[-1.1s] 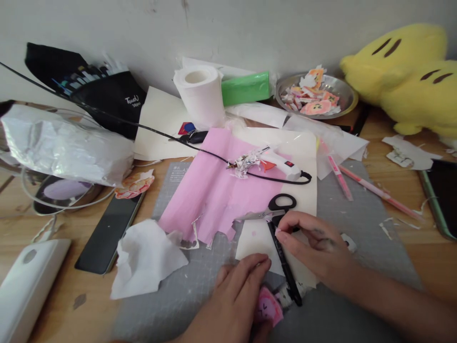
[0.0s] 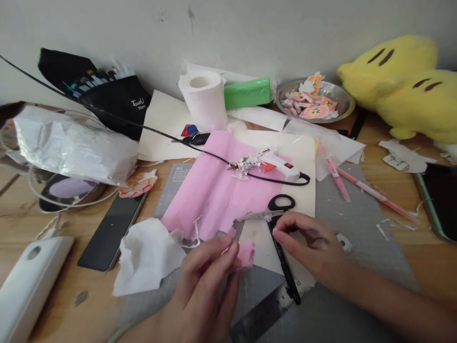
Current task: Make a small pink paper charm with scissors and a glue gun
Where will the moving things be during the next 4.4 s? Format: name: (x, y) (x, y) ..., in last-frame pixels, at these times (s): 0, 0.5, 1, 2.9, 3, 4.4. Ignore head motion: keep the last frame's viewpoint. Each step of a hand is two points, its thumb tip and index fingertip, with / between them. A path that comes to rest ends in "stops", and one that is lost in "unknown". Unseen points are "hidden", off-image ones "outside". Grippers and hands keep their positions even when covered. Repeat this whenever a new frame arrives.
white hot glue gun: (266, 163) (266, 163) (266, 163) (276, 185) (278, 191) (274, 207)
pink paper charm with a drawn face: (244, 255) (253, 260) (253, 264) (253, 260) stops
left hand: (227, 267)/(240, 242) (239, 263)/(238, 224) (243, 269)/(253, 237) outside outside/(293, 337) (273, 338)/(282, 308)
right hand: (276, 231)/(277, 238) (268, 252)/(268, 259) (258, 272)/(256, 275) (281, 204)/(291, 188) (280, 205)/(285, 192) (286, 205)/(281, 203)

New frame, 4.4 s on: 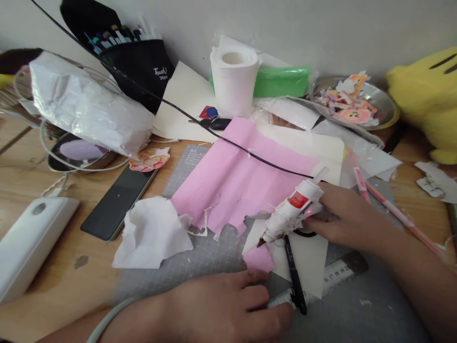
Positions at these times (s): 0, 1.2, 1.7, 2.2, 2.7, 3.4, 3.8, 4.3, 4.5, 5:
white hot glue gun: (291, 212) (291, 236) (293, 235) (300, 192) (305, 163) (290, 164) stops
tiny pink paper piece: (264, 233) (264, 233) (264, 233) (264, 233) (264, 233) (265, 228) (268, 230) (268, 231) (266, 246) (261, 247)
left hand: outside/(287, 318) outside/(287, 328) outside/(289, 324) outside/(285, 326) outside/(301, 341) (252, 267)/(272, 234) (250, 268)/(272, 238) (250, 264)/(265, 227) (242, 243)/(252, 216) (245, 241)/(252, 221)
right hand: (306, 211)/(301, 208) (310, 227)/(298, 222) (313, 228)/(303, 226) (311, 209)/(326, 204) (304, 178)/(314, 168) (282, 235)/(277, 228) (275, 237)/(266, 235) (275, 237)/(270, 242) (274, 247)/(269, 252) (268, 249)/(264, 256)

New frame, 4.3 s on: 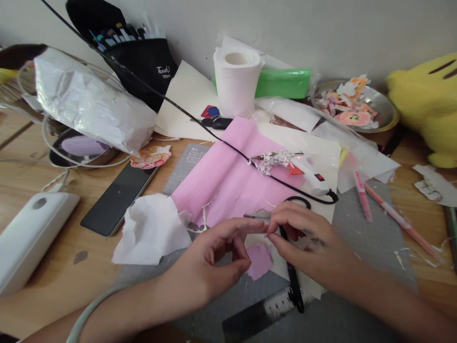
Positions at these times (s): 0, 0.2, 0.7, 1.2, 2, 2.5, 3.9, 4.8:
tiny pink paper piece: (267, 230) (265, 245) (259, 246) (257, 245) hidden hidden hidden hidden
left hand: (249, 261)/(264, 225) (242, 240)/(251, 214) (244, 239)/(252, 220) (244, 239)/(251, 221) (243, 239)/(251, 224) (244, 239)/(252, 224) (248, 246)/(253, 243) (234, 271)/(249, 266)
right hand: (274, 236)/(269, 240) (273, 246)/(268, 250) (267, 247)/(263, 254) (267, 246)/(262, 251) (267, 254)/(259, 256) (266, 255)/(260, 255) (267, 264)/(261, 243) (269, 273)/(259, 250)

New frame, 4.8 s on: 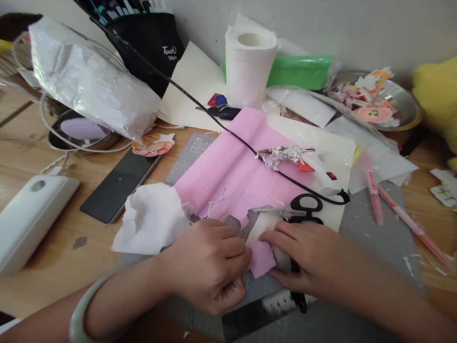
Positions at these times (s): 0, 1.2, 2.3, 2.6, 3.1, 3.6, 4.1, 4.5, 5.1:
left hand: (238, 268)/(253, 263) (243, 265)/(256, 261) (243, 265)/(254, 260) (239, 266)/(251, 263) (242, 266)/(254, 261) (242, 265)/(253, 261) (242, 265)/(255, 259) (247, 264)/(259, 254) (246, 264)/(260, 253)

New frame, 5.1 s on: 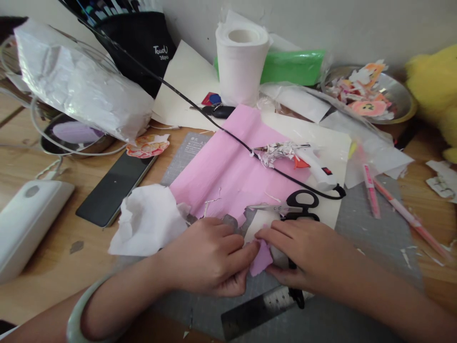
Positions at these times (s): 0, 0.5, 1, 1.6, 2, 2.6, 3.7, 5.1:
left hand: (243, 262)/(257, 250) (246, 264)/(253, 253) (244, 261)/(253, 250) (242, 259)/(243, 258) (245, 266)/(248, 259) (245, 269)/(248, 260) (243, 264)/(244, 261) (244, 257)/(246, 255)
right hand: (269, 267)/(259, 242) (270, 267)/(258, 242) (269, 267)/(257, 243) (269, 266)/(258, 247) (269, 268)/(261, 253) (271, 268)/(261, 250) (268, 267)/(259, 247) (269, 266)/(260, 246)

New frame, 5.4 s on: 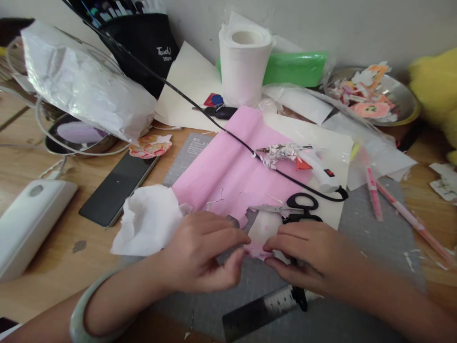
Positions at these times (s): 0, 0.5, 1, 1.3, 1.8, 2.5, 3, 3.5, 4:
pink paper charm with a drawn face: (256, 252) (265, 247) (267, 229) (266, 230) (265, 231) (265, 229) (265, 226) stops
left hand: (241, 246)/(251, 248) (255, 235)/(237, 254) (253, 240)/(251, 246) (258, 244)/(252, 248) (256, 241)/(246, 245) (254, 238)/(246, 243) (251, 231)/(254, 238) (249, 227)/(254, 232) (261, 246)/(256, 250)
right hand: (270, 260)/(267, 258) (271, 235)/(270, 247) (277, 220)/(276, 233) (274, 221)/(274, 234) (275, 222)/(277, 236) (275, 219)/(277, 235) (274, 218)/(276, 234) (275, 218)/(277, 233) (275, 215)/(273, 229)

